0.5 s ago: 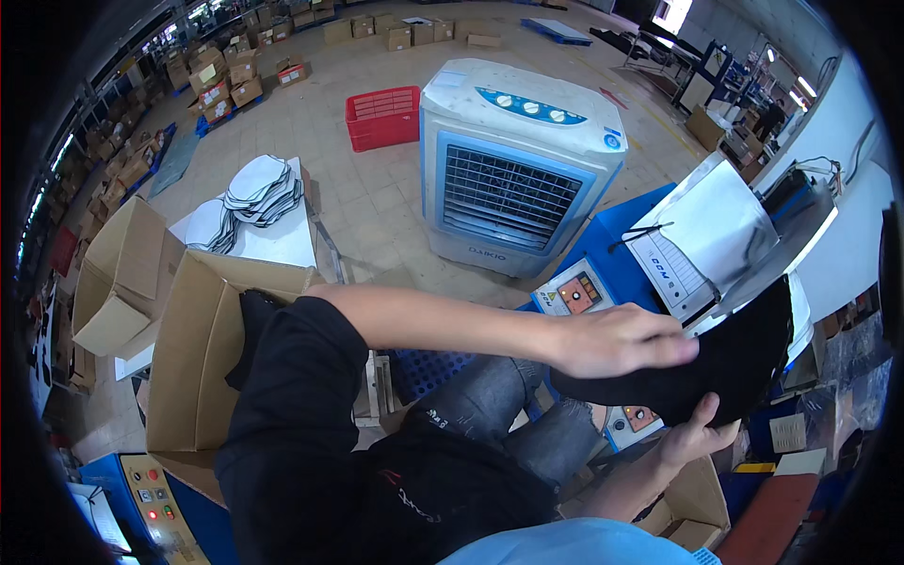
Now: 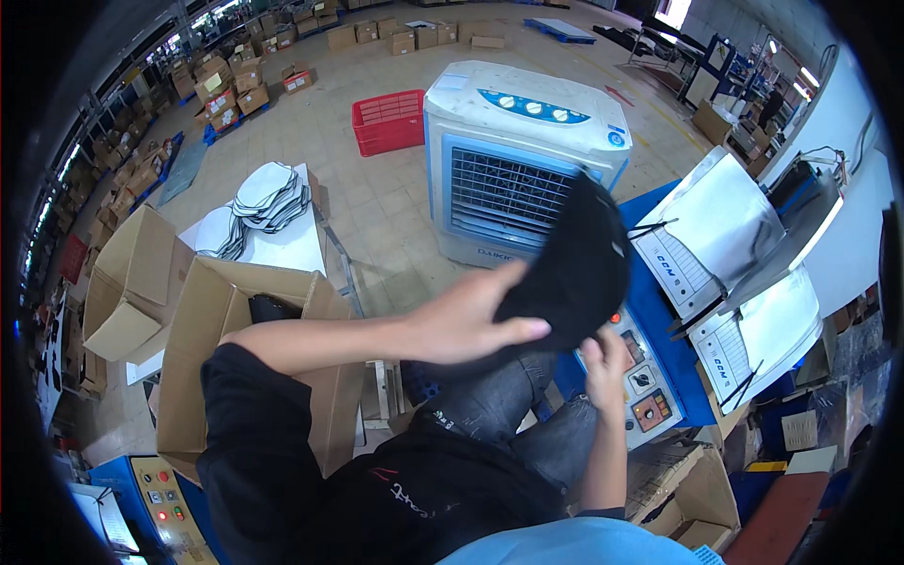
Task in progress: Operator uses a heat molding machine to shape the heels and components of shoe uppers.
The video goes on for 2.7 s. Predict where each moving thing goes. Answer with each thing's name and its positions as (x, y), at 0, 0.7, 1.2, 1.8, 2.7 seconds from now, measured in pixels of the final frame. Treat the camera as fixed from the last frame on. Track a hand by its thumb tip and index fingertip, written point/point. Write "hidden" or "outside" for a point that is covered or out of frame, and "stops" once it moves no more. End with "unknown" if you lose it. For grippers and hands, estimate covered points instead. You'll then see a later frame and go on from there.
stack of black shoe uppers: (568, 282) (219, 211) (209, 293) (271, 372) (261, 353)
left hand: (546, 331)/(539, 275) (218, 213)/(212, 207) (205, 287)/(211, 292) (285, 355)/(272, 347) (257, 336)/(249, 326)
right hand: (580, 338)/(578, 331) (562, 361)/(561, 370) (564, 361)/(563, 370) (566, 361)/(564, 369) (558, 364)/(557, 371)

